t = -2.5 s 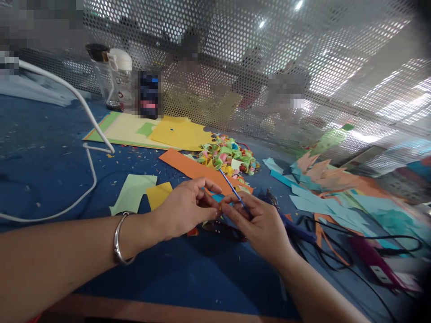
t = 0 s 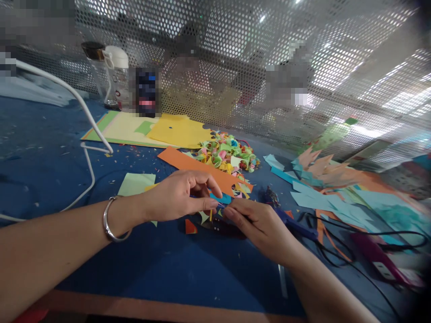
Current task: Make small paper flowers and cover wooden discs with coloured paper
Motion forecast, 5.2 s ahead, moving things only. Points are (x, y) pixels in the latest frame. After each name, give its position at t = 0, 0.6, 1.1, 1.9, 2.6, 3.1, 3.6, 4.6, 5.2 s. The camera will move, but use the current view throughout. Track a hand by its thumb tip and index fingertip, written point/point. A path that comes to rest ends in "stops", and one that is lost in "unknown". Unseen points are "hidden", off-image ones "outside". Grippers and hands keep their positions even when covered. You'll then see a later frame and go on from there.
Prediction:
tiny yellow paper flower: (211, 214) (213, 204) (214, 207) (212, 205) (212, 206) (211, 208) (210, 207) (204, 200) (207, 197)
left hand: (223, 206)/(220, 201) (216, 208)/(211, 203) (217, 215)/(215, 203) (216, 213)/(210, 201) (217, 207)/(209, 198) (212, 213)/(209, 192) (215, 213)/(210, 195) (205, 206)/(209, 186) (212, 204)/(207, 187)
right hand: (224, 209)/(235, 227) (224, 209)/(229, 225) (227, 211)/(229, 225) (224, 213)/(223, 220) (225, 213)/(225, 222) (225, 215)/(224, 224) (225, 212)/(224, 222) (231, 206)/(239, 221) (231, 205)/(237, 220)

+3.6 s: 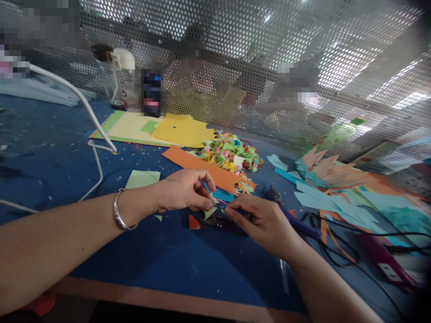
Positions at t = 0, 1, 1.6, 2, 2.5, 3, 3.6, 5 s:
thin blue stick tool: (226, 205) (228, 203) (228, 203) (228, 203) (228, 202) (228, 202) (233, 196) hidden
tiny yellow paper flower: (213, 203) (208, 197) (210, 194) (212, 197) (209, 194) (208, 193) (201, 184) (215, 190)
left hand: (219, 209)/(213, 192) (209, 202)/(213, 183) (215, 200)/(211, 184) (218, 201)/(213, 192) (215, 197)/(209, 190) (209, 201)/(209, 195) (202, 186)/(201, 182) (216, 194)/(211, 187)
right hand: (228, 208)/(228, 218) (234, 202)/(242, 218) (235, 202)/(240, 217) (234, 202)/(240, 218) (235, 200)/(240, 215) (234, 202)/(237, 214) (243, 198)/(243, 208) (222, 191)/(218, 194)

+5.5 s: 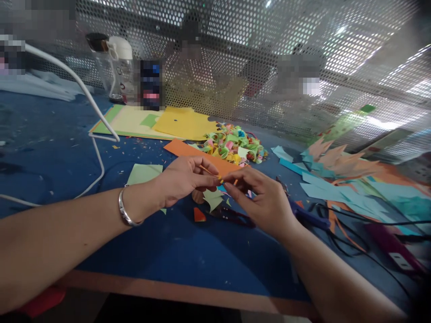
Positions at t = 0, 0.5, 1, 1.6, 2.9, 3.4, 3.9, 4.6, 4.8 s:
tiny yellow paper flower: (221, 181) (206, 178) hidden hidden hidden hidden hidden hidden hidden
small orange paper flower cutout: (199, 215) (199, 215) (199, 215) (199, 215) (199, 214) (221, 184) (225, 184) hidden hidden
left hand: (225, 182)/(216, 175) (202, 181)/(203, 178) (193, 186)/(196, 185) (194, 188)/(197, 188) (197, 226)/(202, 215) (215, 195)/(225, 187) (218, 190)/(242, 178) (217, 192)/(247, 186) (222, 193)/(247, 191)
right hand: (226, 184)/(222, 184) (228, 190)/(225, 193) (225, 206)/(224, 206) (232, 203)/(232, 206) (233, 202)/(237, 207) (233, 192)/(232, 197) (230, 188)/(232, 195) (239, 195)/(232, 194) (238, 194)/(234, 197)

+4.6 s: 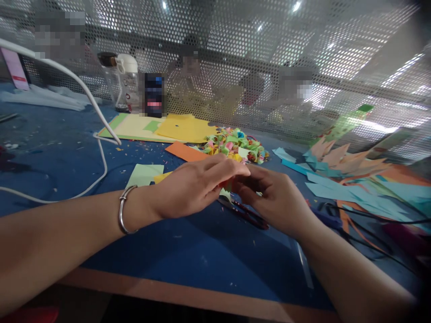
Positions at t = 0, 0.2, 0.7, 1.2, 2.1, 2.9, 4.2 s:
small orange paper flower cutout: hidden hidden hidden (228, 179) (225, 183) (219, 195) (226, 190)
left hand: (217, 185)/(246, 175) (223, 186)/(248, 181) (219, 184)/(248, 178) (229, 185)/(229, 171) (225, 178)/(222, 177) (227, 190)/(221, 190) (230, 191)/(226, 176)
right hand: (240, 188)/(233, 188) (239, 188)/(235, 191) (232, 187)/(229, 186) (230, 185)/(229, 187) (235, 188)/(229, 190) (226, 202)/(222, 199) (228, 195)/(221, 192)

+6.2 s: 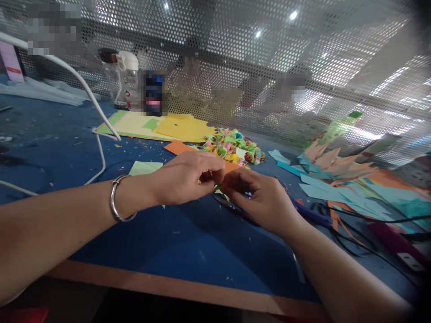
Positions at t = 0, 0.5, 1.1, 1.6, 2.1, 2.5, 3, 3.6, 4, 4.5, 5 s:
small orange paper flower cutout: (223, 186) (224, 184) (223, 183) (222, 182) (224, 182) (225, 180) (222, 184) (221, 185) (222, 186) (222, 178) (221, 175)
dark blue hot glue gun: (305, 212) (305, 212) (305, 212) (305, 212) (305, 212) (305, 212) (305, 212) (305, 212) (305, 212) (301, 209) (297, 206)
left hand: (212, 182)/(216, 187) (218, 188)/(219, 186) (214, 183)/(216, 186) (220, 187)/(215, 188) (220, 185)/(216, 186) (223, 182)/(218, 183) (219, 188)/(217, 188) (217, 188)/(216, 188) (220, 191)/(219, 190) (215, 181)/(213, 180) (216, 178)/(214, 175)
right hand: (227, 190)/(222, 189) (229, 189)/(223, 187) (225, 188)/(221, 187) (227, 187)/(222, 186) (228, 186)/(223, 187) (230, 185)/(224, 184) (228, 187)/(221, 189) (226, 187)/(220, 192) (229, 193)/(224, 196) (263, 189)/(259, 187) (296, 212)/(290, 202)

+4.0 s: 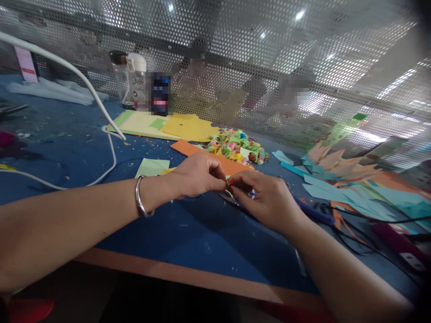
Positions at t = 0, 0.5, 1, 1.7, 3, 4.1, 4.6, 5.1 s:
small orange paper flower cutout: (228, 182) (227, 174) (227, 172) (232, 179) (240, 193) stops
dark blue hot glue gun: (308, 210) (303, 206) (299, 204) (317, 203) (313, 231) (308, 234) (307, 234) (305, 232)
left hand: (225, 187)/(224, 186) (221, 177)/(219, 176) (221, 174)/(220, 172) (231, 181)/(224, 178) (239, 195)/(232, 195) (238, 197)/(232, 196) stops
right hand: (234, 189)/(229, 192) (267, 186)/(262, 184) (299, 210)/(293, 200) (306, 209)/(309, 202) (295, 237)/(297, 239) (293, 239)/(289, 244) (293, 238)/(291, 246) (287, 237)/(287, 241)

